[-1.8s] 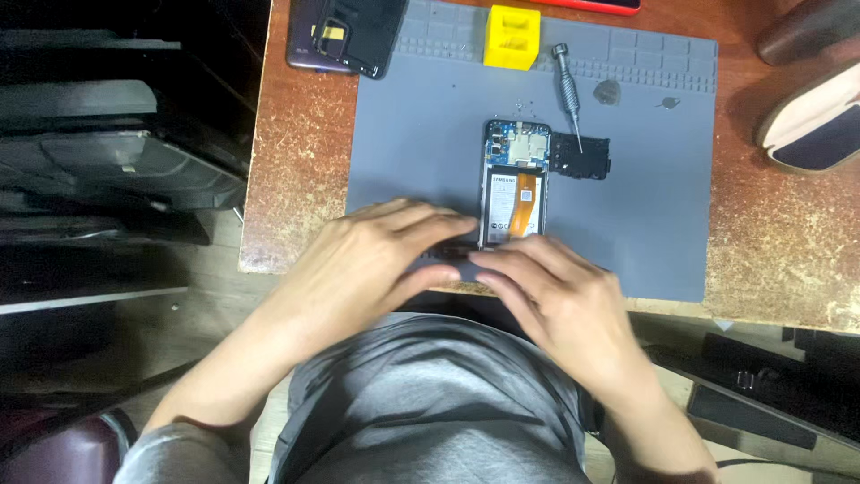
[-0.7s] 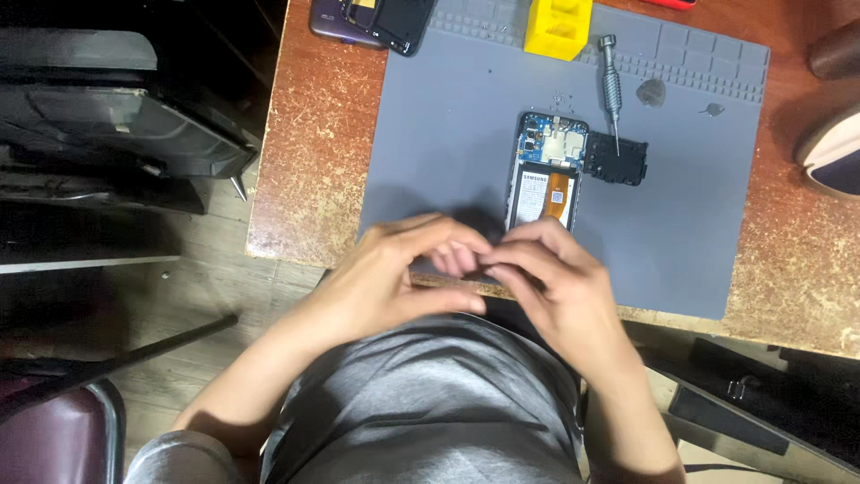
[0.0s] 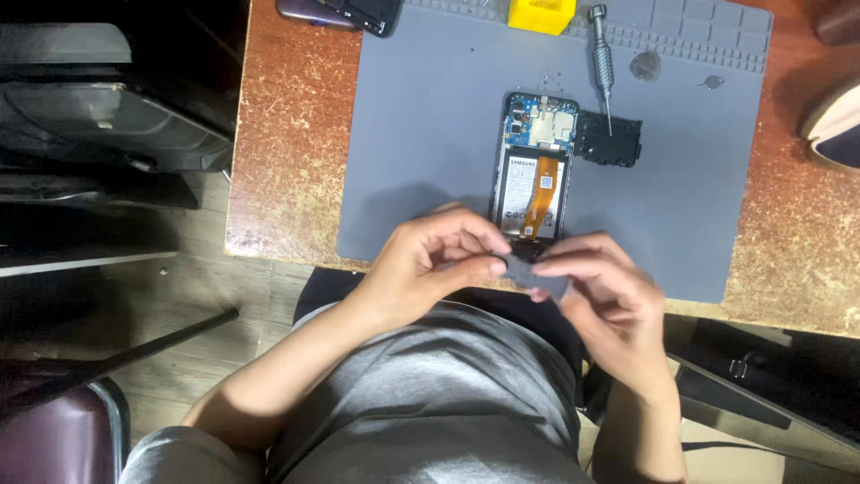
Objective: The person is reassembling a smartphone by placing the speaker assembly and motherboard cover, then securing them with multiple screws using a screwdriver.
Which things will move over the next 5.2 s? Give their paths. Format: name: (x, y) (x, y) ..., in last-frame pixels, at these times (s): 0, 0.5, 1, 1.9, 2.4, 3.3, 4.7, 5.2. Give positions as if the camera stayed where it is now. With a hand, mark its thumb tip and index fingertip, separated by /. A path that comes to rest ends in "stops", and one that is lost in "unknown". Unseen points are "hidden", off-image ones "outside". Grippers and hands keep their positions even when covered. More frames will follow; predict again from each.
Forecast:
black speaker assembly: (533, 276) (533, 247) (528, 246) (529, 246) (528, 245) (531, 243) (552, 239) (549, 233)
silver precision screwdriver: (603, 63) (603, 63) (603, 63) (603, 63) (603, 63) (603, 63) (603, 63) (624, 50)
left hand: (504, 276)/(510, 252) (490, 260)/(491, 233) (491, 252)/(491, 234) (491, 252)/(493, 234) (493, 252)/(495, 236) (492, 256)/(498, 252) (520, 278)/(546, 250) (520, 278)/(548, 250)
right hand: (550, 289)/(533, 276) (563, 265)/(566, 240) (549, 261)/(557, 238) (550, 261)/(556, 240) (541, 258)/(547, 237) (548, 256)/(552, 248) (651, 122)/(657, 129) (612, 60)/(633, 60)

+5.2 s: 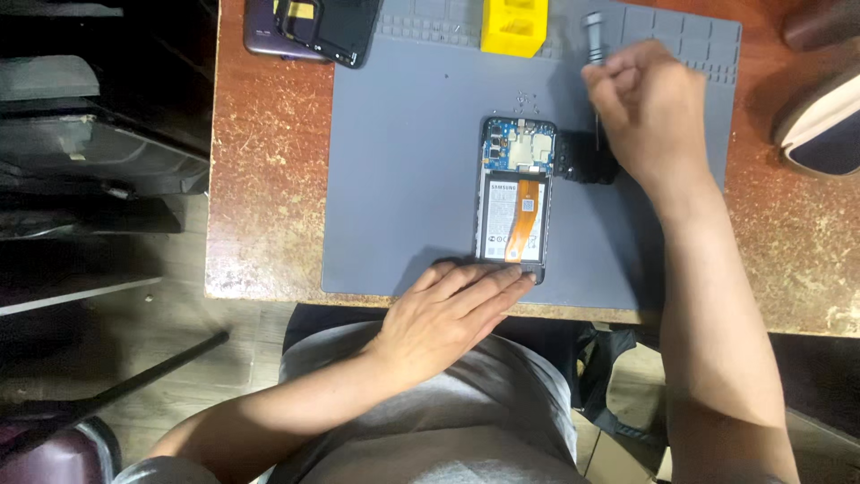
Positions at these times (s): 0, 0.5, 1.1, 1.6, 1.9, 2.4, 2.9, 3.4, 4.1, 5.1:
silver precision screwdriver: (595, 70) (632, 80) (633, 82) (636, 80) (630, 85) (630, 86) (636, 89) (631, 91) (638, 91) (648, 89)
left hand: (507, 302)/(532, 275) (522, 318)/(533, 275) (518, 287)/(528, 279) (515, 287)/(529, 278) (517, 289)/(529, 278) (517, 289)/(530, 279) (518, 291)/(531, 280) (521, 216)/(521, 217) (548, 105)/(548, 113) (541, 102)/(542, 112)
right hand: (584, 79)/(605, 79) (624, 71)/(625, 80) (625, 78)/(627, 81) (632, 80)/(628, 82) (630, 77)/(627, 79) (630, 76)/(629, 85) (638, 75)/(635, 87) (636, 72)/(625, 82) (635, 73)/(626, 80) (651, 71)/(639, 80)

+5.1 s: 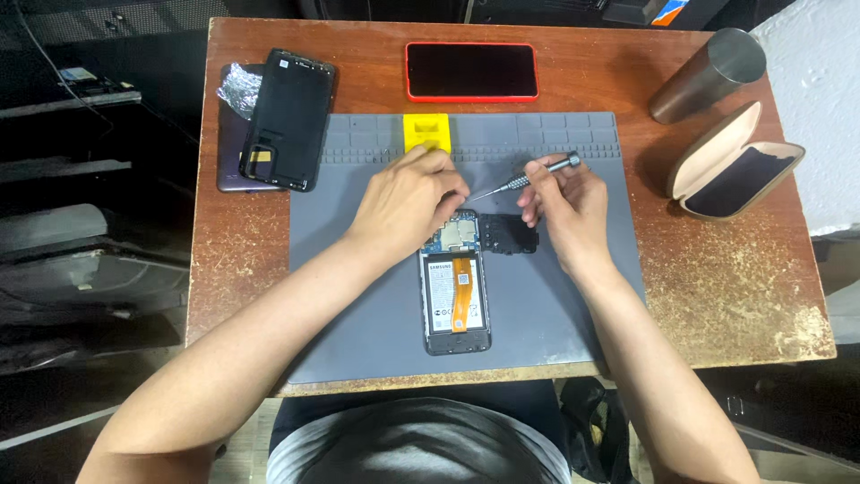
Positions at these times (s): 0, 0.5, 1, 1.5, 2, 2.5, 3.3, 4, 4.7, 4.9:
silver precision screwdriver: (528, 177) (545, 248) (547, 312) (545, 312) (554, 312) (552, 313) (556, 318) (545, 314) (545, 309) (542, 306)
tiny screw: (466, 200) (484, 271) (486, 334) (483, 333) (496, 332) (490, 329) (487, 328) (485, 334) stops
left hand: (452, 197)/(454, 204) (448, 252)/(442, 259) (457, 334)/(456, 338) (476, 336)/(469, 336) (487, 332)/(479, 335) (481, 331)/(478, 335) (471, 334)/(472, 338) (473, 334)/(474, 336) stops
right hand: (531, 163)/(529, 169) (545, 235)/(539, 240) (549, 301)/(544, 303) (546, 302)/(544, 305) (552, 302)/(549, 305) (553, 300)/(551, 305) (555, 303)/(556, 307) (547, 302)/(545, 309) (546, 293)/(543, 303) (543, 289)/(539, 300)

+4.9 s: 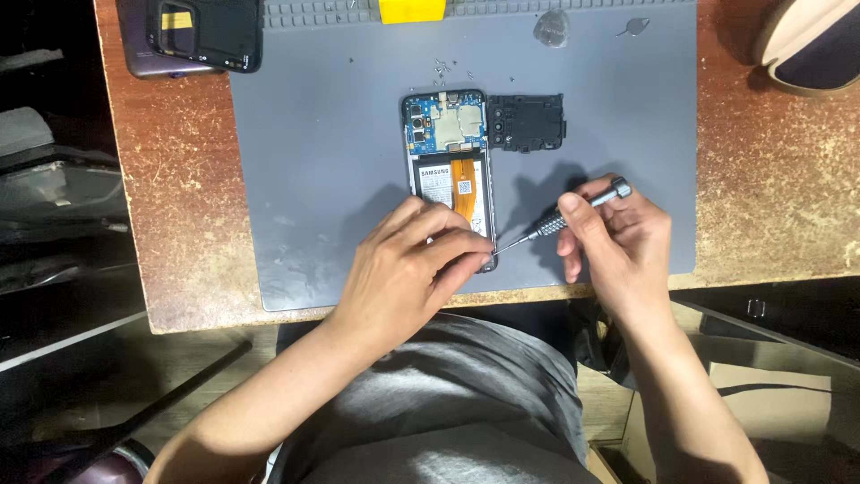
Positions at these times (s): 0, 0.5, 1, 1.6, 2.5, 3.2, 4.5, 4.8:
silver precision screwdriver: (566, 218) (565, 215) (566, 212) (565, 214) (570, 219) (571, 220) (574, 232) (573, 236)
left hand: (482, 251)/(479, 256) (482, 251)/(479, 253) (484, 248)/(481, 252) (484, 247)/(481, 249) (476, 265)/(479, 262) (476, 266)/(485, 261) (478, 274)/(481, 264) unknown
right hand: (569, 196)/(563, 210) (567, 190)/(561, 207) (570, 189)/(562, 208) (568, 189)/(562, 208) (569, 198)/(563, 210) (570, 203)/(569, 210) (573, 219)/(577, 221) (557, 230)/(565, 220)

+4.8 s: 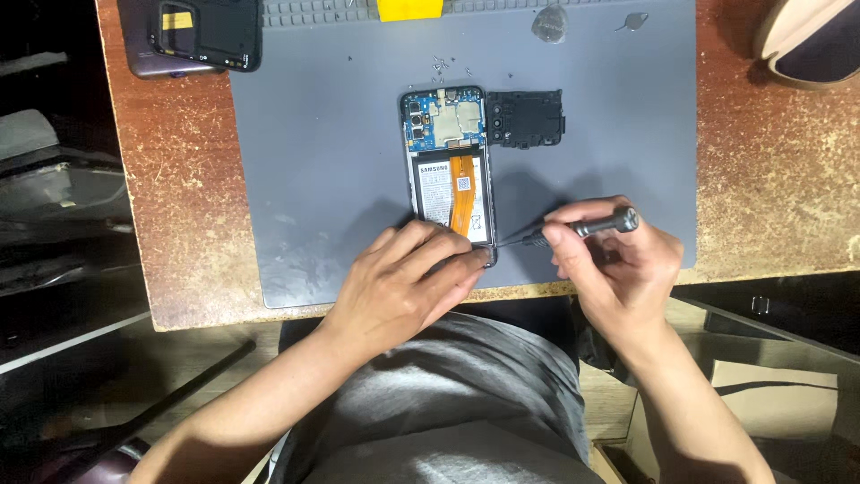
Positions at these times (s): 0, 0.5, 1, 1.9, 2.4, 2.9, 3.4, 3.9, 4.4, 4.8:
silver precision screwdriver: (571, 231) (552, 240) (548, 255) (529, 247) (532, 235) (526, 239) (533, 238) (531, 238) (531, 243) (538, 244)
right hand: (555, 225)/(563, 215) (515, 245)/(522, 229) (497, 249)/(546, 238) (488, 255)/(521, 236) (503, 245)/(525, 233) (504, 256)/(516, 233) (503, 239)/(530, 230) (502, 254)/(518, 224) (503, 247)/(514, 233) (501, 250)/(528, 230)

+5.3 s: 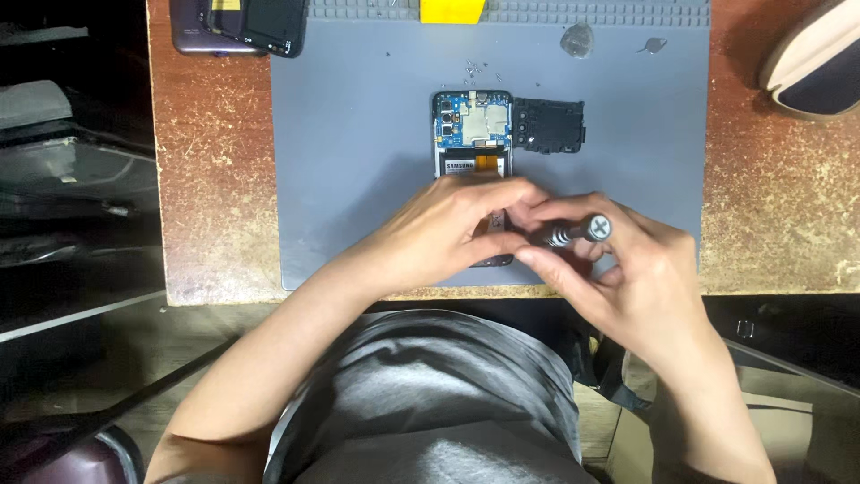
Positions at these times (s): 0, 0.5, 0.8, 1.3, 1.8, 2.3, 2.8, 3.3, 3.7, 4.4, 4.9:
silver precision screwdriver: (560, 235) (654, 146) (623, 63) (631, 62) (621, 161) (582, 236) (559, 241) (557, 243) (557, 242) (560, 241) (564, 242)
left hand: (528, 247)/(541, 218) (506, 226)/(514, 188) (500, 230)/(498, 200) (492, 225)/(495, 198) (489, 214)/(487, 201) (480, 232)/(483, 224) (470, 247)/(477, 237) (472, 252)/(479, 242) (484, 254)/(489, 244) (485, 251)/(485, 243) (484, 249)/(490, 238)
right hand: (520, 257)/(540, 219) (617, 145)/(610, 145) (610, 59)/(605, 56) (612, 61)/(603, 59) (616, 155)/(600, 156) (575, 238)/(565, 231) (555, 247)/(548, 235) (555, 247)/(547, 237) (555, 247)/(546, 235) (555, 244)/(549, 234) (560, 244)/(554, 234)

